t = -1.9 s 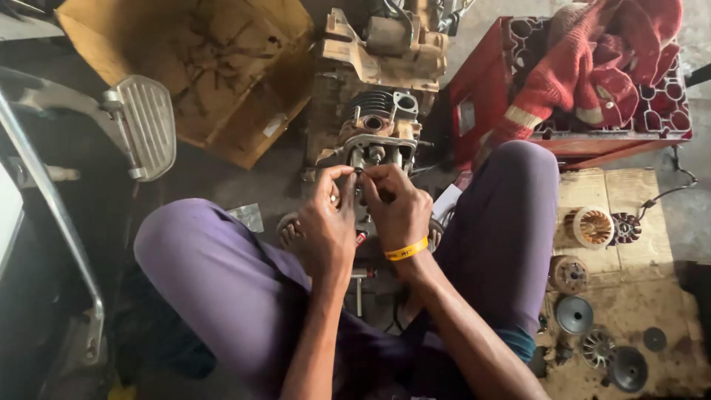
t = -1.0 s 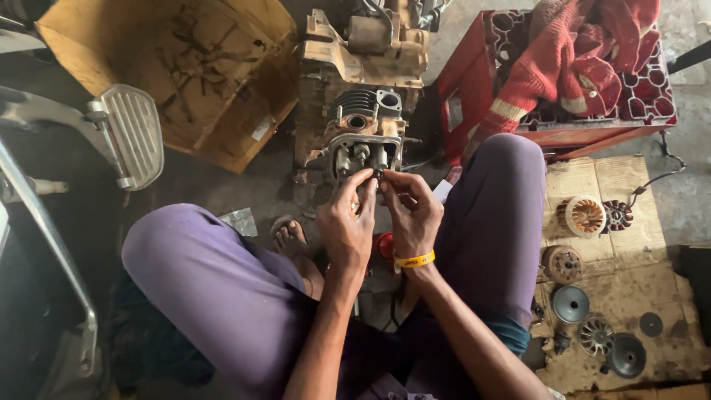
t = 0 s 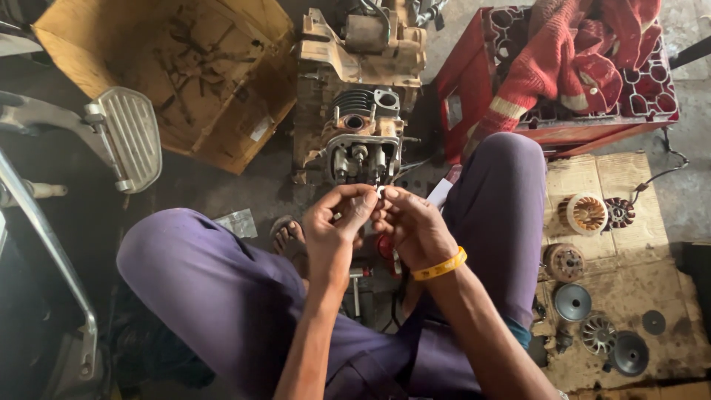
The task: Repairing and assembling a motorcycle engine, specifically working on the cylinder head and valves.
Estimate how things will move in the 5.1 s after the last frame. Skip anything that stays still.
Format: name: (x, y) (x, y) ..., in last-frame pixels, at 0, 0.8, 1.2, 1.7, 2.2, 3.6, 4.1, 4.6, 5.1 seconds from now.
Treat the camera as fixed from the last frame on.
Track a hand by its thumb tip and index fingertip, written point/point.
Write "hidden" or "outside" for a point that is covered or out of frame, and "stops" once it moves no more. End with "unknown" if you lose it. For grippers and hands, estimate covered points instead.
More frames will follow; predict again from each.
small metal washer: (379, 192) (378, 202) (377, 205) (381, 217) (375, 178) (369, 189) hidden hidden hidden
handful of steel nuts: (337, 217) (334, 230) (332, 238) (339, 215) (344, 198) (331, 221) (323, 223) (317, 225) (357, 249)
left hand: (371, 195)/(372, 192) (368, 201)/(373, 197) (374, 211)/(375, 203) (382, 225)/(375, 208) (370, 178)/(362, 168) (353, 199)/(354, 196) (332, 192)/(334, 200) (293, 201)/(333, 193) (323, 230)/(371, 203)
right hand: (395, 193)/(383, 195) (395, 206)/(382, 208) (390, 210)/(380, 208) (396, 217)/(387, 218) (383, 175)/(386, 168) (378, 191)/(362, 198) (372, 207)/(356, 212) (380, 210)/(368, 207) (362, 262)/(358, 241)

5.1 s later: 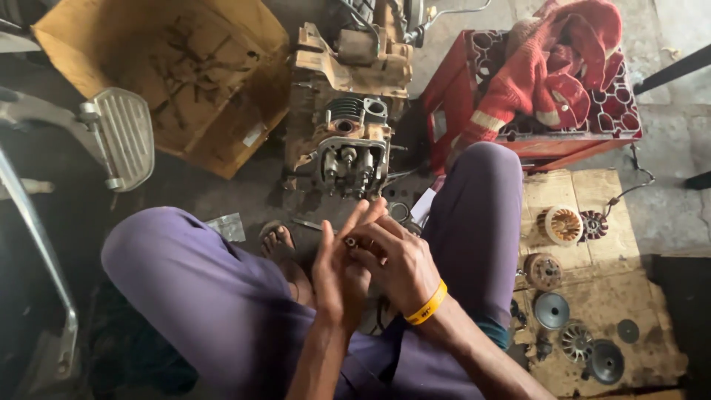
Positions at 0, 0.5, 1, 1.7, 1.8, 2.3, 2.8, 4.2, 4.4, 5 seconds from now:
steel hex nut: hidden (376, 191) (366, 173) (361, 171) stops
left hand: (319, 224)/(364, 201) (310, 184)/(329, 186) (366, 176)/(356, 171) (359, 177)/(354, 164) (360, 176)/(351, 164) (362, 176)/(353, 167) (361, 175)/(353, 165) (320, 158)/(320, 155) stops
right hand: (356, 255)/(353, 235) (386, 192)/(386, 185) (378, 181)/(375, 180) (384, 178)/(369, 179) (384, 177)/(371, 180) (387, 176)/(371, 179) (384, 175)/(371, 179) (368, 169)/(358, 183) (370, 170)/(346, 174) (366, 177)/(349, 169)

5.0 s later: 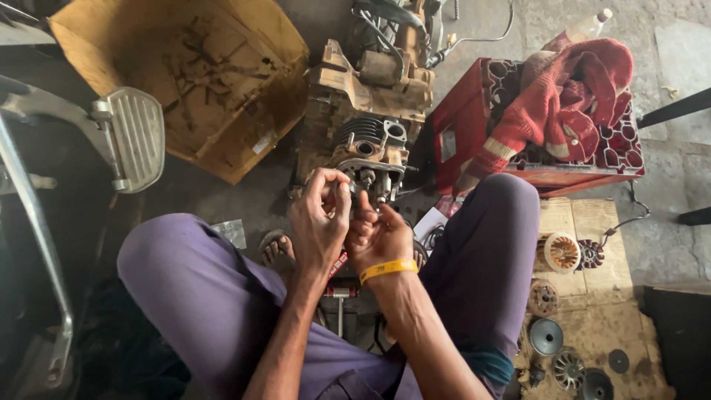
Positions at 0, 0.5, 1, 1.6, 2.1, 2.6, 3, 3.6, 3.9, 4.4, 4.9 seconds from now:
handful of steel nuts: hidden hidden hidden hidden hidden (342, 272) (354, 292) hidden hidden hidden hidden
steel hex nut: hidden hidden hidden hidden hidden hidden hidden (381, 246) (361, 226) (358, 219) (352, 221)
left hand: (343, 184)/(343, 180) (341, 184)/(340, 182) (341, 182)/(340, 182) (340, 183)/(337, 181) (338, 182)/(337, 183) (302, 237)/(340, 219) (320, 245)/(363, 226) (300, 229)/(318, 233) (323, 176)/(336, 193) (342, 198)/(335, 206) (348, 225)/(342, 213)
right hand: (382, 205)/(366, 196) (382, 204)/(379, 205) (385, 202)/(375, 204) (386, 204)/(375, 203) (387, 200)/(386, 203) (374, 265)/(363, 255) (358, 281)/(355, 267) (389, 248)/(382, 238) (369, 232)/(373, 223) (363, 228)/(367, 220) (362, 222)/(355, 223)

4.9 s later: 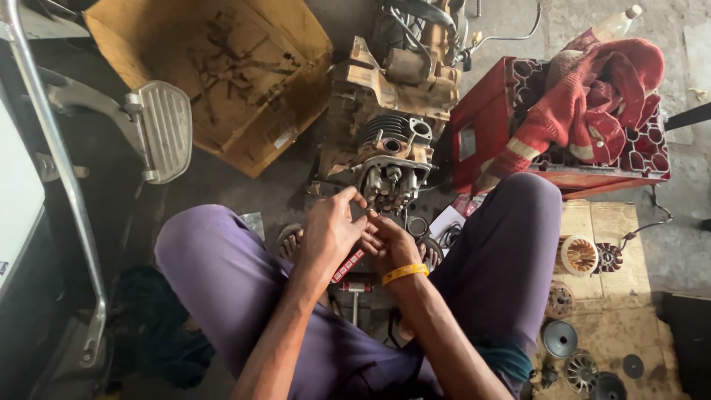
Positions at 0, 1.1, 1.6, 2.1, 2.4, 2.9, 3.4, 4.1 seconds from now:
left hand: (365, 217)/(359, 205) (364, 211)/(360, 200) (366, 210)/(362, 193) (366, 212)/(361, 193) (367, 212)/(358, 180) (363, 207)/(358, 193) (353, 188)/(346, 183) (354, 188)/(347, 182)

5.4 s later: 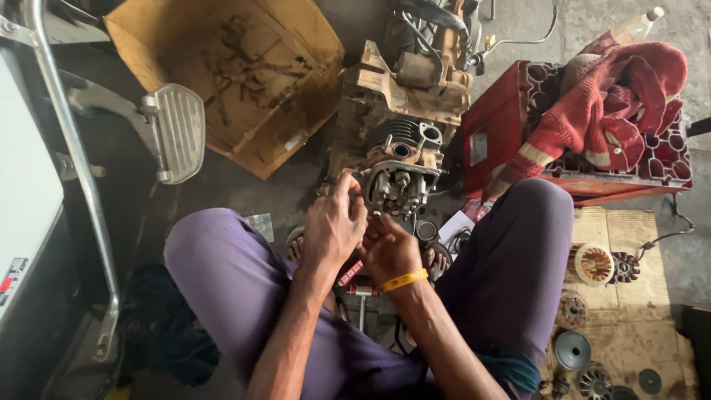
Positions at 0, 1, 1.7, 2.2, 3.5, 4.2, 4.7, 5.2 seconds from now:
steel hex nut: hidden hidden hidden hidden (415, 270) (399, 226) stops
left hand: (362, 196)/(355, 188) (364, 197)/(360, 190) (353, 196)/(348, 195) (335, 201)/(343, 207) (371, 256)/(389, 250) (330, 183)/(349, 187) stops
right hand: (386, 214)/(380, 221) (381, 213)/(362, 208) (376, 222)/(370, 215) (379, 213)/(372, 214) (427, 273)/(420, 268) (412, 235)/(414, 232) (408, 232)/(410, 230) (411, 228)/(405, 229)

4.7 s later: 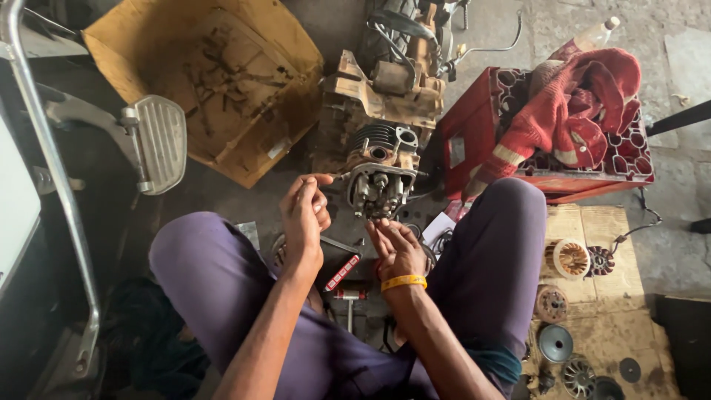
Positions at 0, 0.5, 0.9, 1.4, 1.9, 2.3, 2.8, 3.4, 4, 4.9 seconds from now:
right hand: (388, 226)/(391, 224) (391, 222)/(385, 224) (398, 221)/(383, 222) (393, 219)/(378, 221) (383, 222)/(367, 223) (371, 232)/(351, 223) (386, 242)/(373, 228) (370, 232)/(347, 225) (384, 221)/(375, 225) (383, 221)/(377, 226)

